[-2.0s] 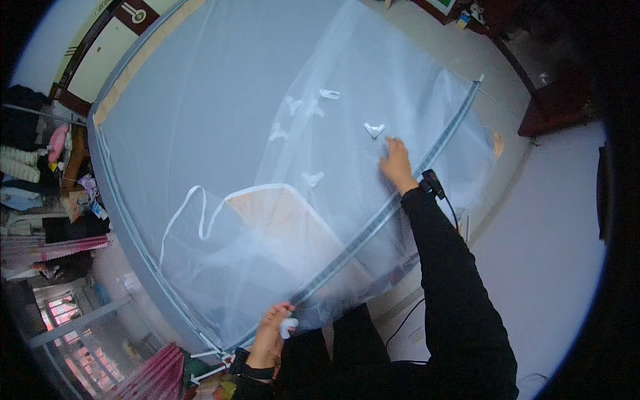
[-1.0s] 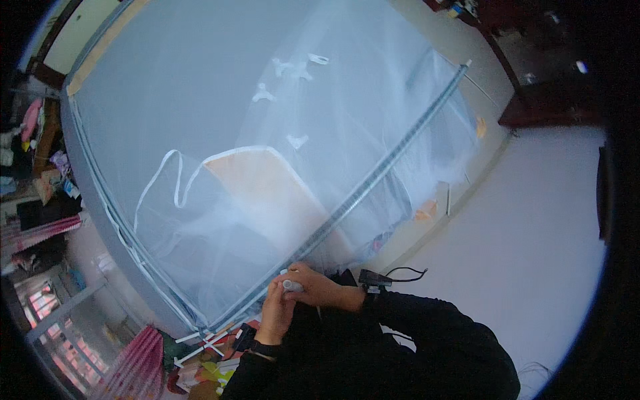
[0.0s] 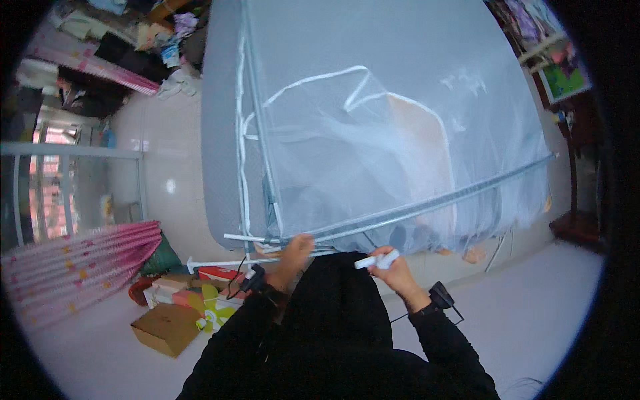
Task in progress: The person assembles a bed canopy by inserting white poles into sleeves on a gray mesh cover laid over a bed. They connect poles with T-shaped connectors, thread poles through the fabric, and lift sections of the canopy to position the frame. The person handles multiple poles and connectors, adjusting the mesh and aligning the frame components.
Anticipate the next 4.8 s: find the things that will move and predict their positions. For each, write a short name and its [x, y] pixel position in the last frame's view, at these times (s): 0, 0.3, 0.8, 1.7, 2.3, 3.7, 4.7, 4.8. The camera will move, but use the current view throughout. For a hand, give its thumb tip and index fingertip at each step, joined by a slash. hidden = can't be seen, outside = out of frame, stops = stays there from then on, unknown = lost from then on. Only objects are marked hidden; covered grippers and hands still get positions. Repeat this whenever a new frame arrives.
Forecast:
white three-way plastic connector: [387, 259] [315, 271] [209, 208] [227, 165] stops
white three-way plastic connector: [365, 263] [300, 244] [218, 213] [234, 177] stops
long white pole: [415, 211] [415, 211] [415, 211] [413, 226] [399, 219] [299, 230] [223, 236] [197, 235]
gray mesh bed canopy: [380, 120] [380, 120] [380, 120] [375, 127] [366, 129] [387, 119] [385, 114] [390, 109]
left hand: [313, 242]/[311, 236] [327, 275]/[323, 249] [219, 208]/[218, 204] [263, 224]/[264, 216] [271, 251]/[267, 245] [260, 241]/[251, 237] [127, 251]/[126, 249] [106, 252]/[106, 249]
right hand: [370, 267]/[373, 256] [316, 280]/[310, 260] [272, 243]/[271, 218] [338, 227]/[349, 231] [338, 227]/[337, 225] [391, 198]/[382, 191] [414, 198]/[408, 191] [422, 200]/[416, 194]

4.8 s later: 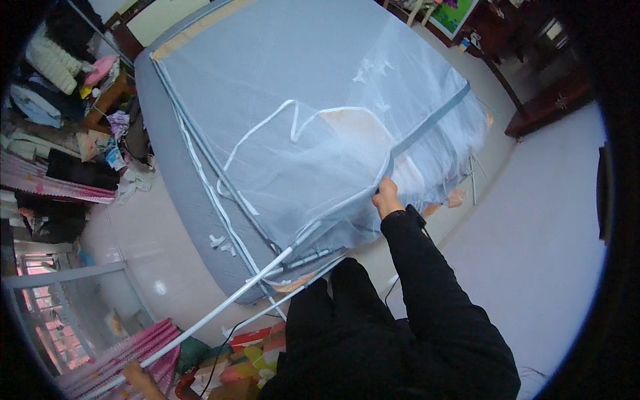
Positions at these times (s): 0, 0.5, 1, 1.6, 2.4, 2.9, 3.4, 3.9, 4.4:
long white pole: [220, 308] [140, 291] [293, 336] [455, 145] [457, 221] [437, 234] [413, 241] [406, 226] [409, 235]
long white pole: [305, 285] [305, 285] [305, 285] [305, 285] [311, 281] [295, 295] [293, 293] [267, 292] [269, 291]
gray mesh bed canopy: [320, 125] [335, 157] stops
left hand: [138, 367]/[136, 364] [66, 370]/[61, 363] [55, 266]/[43, 238] [293, 269]/[301, 243] [267, 317]/[261, 310] [243, 332]/[230, 320] [217, 337]/[213, 334] [138, 335]/[136, 328] [143, 334]/[142, 330]
right hand: [385, 173]/[378, 172] [311, 210]/[319, 181] [328, 270]/[334, 263] [418, 274]/[412, 284] [440, 233]/[438, 237] [417, 253]/[416, 257] [370, 280]/[368, 279] [350, 271]/[351, 269] [294, 279]/[287, 262]

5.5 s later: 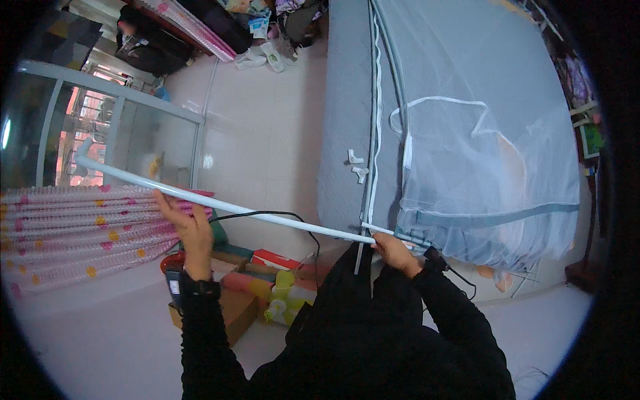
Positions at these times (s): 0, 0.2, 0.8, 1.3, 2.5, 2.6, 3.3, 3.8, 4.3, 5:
white three-way plastic connector: [82, 154] [88, 133] [123, 245] [86, 200] hidden hidden [351, 159] stops
long white pole: [260, 215] [258, 200] [262, 267] [231, 254] [250, 221] [255, 202] [317, 198] [331, 211] [336, 172] [410, 177]
left hand: [198, 203]/[160, 192] [245, 226]/[243, 212] [120, 226]/[124, 220] [69, 223]/[77, 188] [52, 127]/[52, 130] [64, 131]/[65, 129] [359, 177]/[334, 173] [390, 233]/[392, 235] [372, 183]/[368, 186] [394, 136]/[398, 134]
right hand: [372, 246]/[375, 243] [375, 241]/[376, 239] [381, 269]/[379, 269] [360, 267]/[364, 259] [260, 214]/[267, 217] [275, 219]/[279, 223] [388, 246]/[390, 238] [399, 253]/[400, 245] [388, 238]/[390, 233] [419, 238]/[420, 234]

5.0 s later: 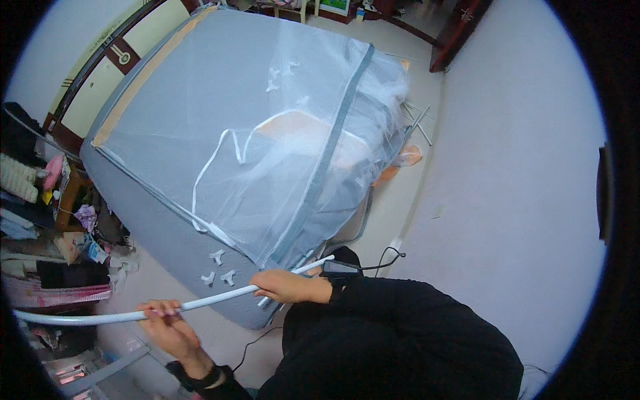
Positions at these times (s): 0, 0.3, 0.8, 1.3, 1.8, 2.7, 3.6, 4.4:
long white pole: [175, 308] [158, 291] [281, 105] [434, 157] [424, 165] [387, 184] stops
long white pole: [265, 301] [265, 301] [265, 301] [307, 257] [308, 255] [290, 277] [283, 262] [281, 246]
left hand: [141, 311]/[144, 304] [67, 271]/[74, 260] [272, 187]/[267, 172] [292, 268]/[287, 265] [299, 264]/[294, 264] [286, 292]/[280, 291] [245, 308]/[233, 314] [178, 342]/[172, 340]
right hand: [258, 295]/[258, 289] [297, 290]/[297, 284] [354, 269]/[352, 267] [401, 241]/[398, 250] [395, 234]/[394, 240] [373, 248]/[374, 248] [306, 224]/[297, 226] [313, 203]/[307, 201]

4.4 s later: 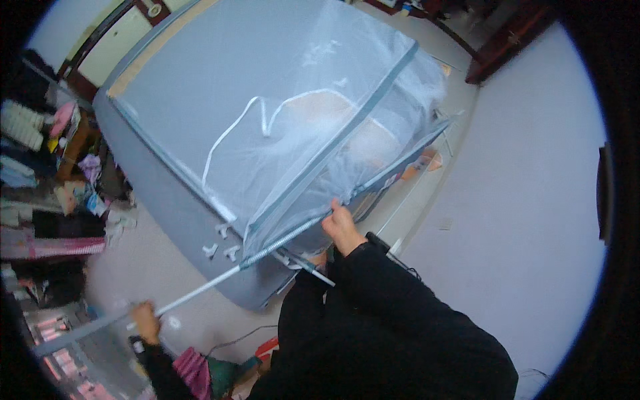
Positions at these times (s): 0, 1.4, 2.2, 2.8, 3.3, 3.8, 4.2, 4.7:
long white pole: [290, 238] [268, 261] [195, 283] [179, 256] [157, 318] [216, 160] [350, 80] [463, 158]
gray mesh bed canopy: [280, 120] [282, 113] [283, 100] [286, 104] [288, 110] stops
left hand: [160, 315]/[154, 312] [207, 330]/[192, 338] [71, 386]/[61, 373] [56, 350]/[50, 340] unknown
right hand: [333, 197]/[326, 193] [366, 149]/[359, 148] [343, 137]/[337, 135] [345, 131]/[337, 128] [283, 267]/[266, 248] [318, 282]/[322, 277] [368, 259]/[363, 262] [421, 241]/[416, 252]

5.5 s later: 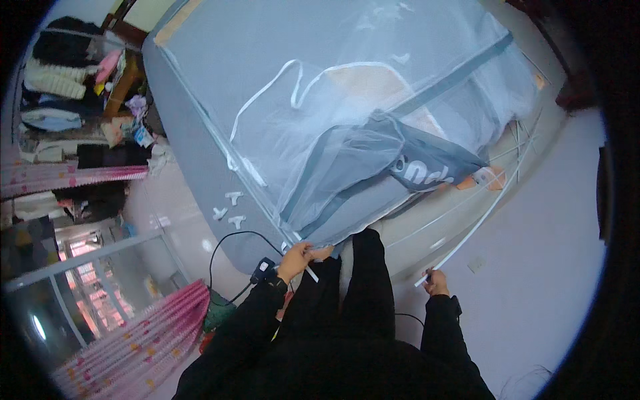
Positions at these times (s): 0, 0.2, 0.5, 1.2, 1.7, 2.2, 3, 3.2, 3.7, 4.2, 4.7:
long white pole: [490, 210] [486, 211] [461, 213] [461, 213] [461, 213] [461, 213] [461, 213] hidden hidden hidden hidden
long white pole: [240, 175] [243, 181] [244, 180] [257, 196] [226, 191] [232, 193] [279, 239] [270, 255] [260, 262] [285, 265] [308, 294]
gray mesh bed canopy: [345, 100] [344, 102] [343, 98] [337, 123] [322, 102] [318, 82] [323, 66] [320, 63] [314, 72] [318, 72] [332, 75]
left hand: [313, 252]/[311, 245] [301, 249]/[296, 243] [303, 246]/[303, 246] [295, 272]/[299, 272] [304, 280]/[309, 271] [311, 240]/[311, 243] [288, 195]/[293, 204] [291, 197]/[295, 204] [241, 173]/[249, 169] [228, 160]/[235, 164] [222, 148]/[235, 142]
right hand: [431, 266]/[430, 266] [426, 270]/[425, 270] [417, 258]/[417, 256] [323, 279]/[325, 273] [315, 290]/[317, 291] [327, 301]/[335, 304] [411, 349]/[421, 349] [379, 337]/[392, 341] [375, 339]/[390, 348] [401, 358]/[406, 355] [475, 369]/[475, 377]

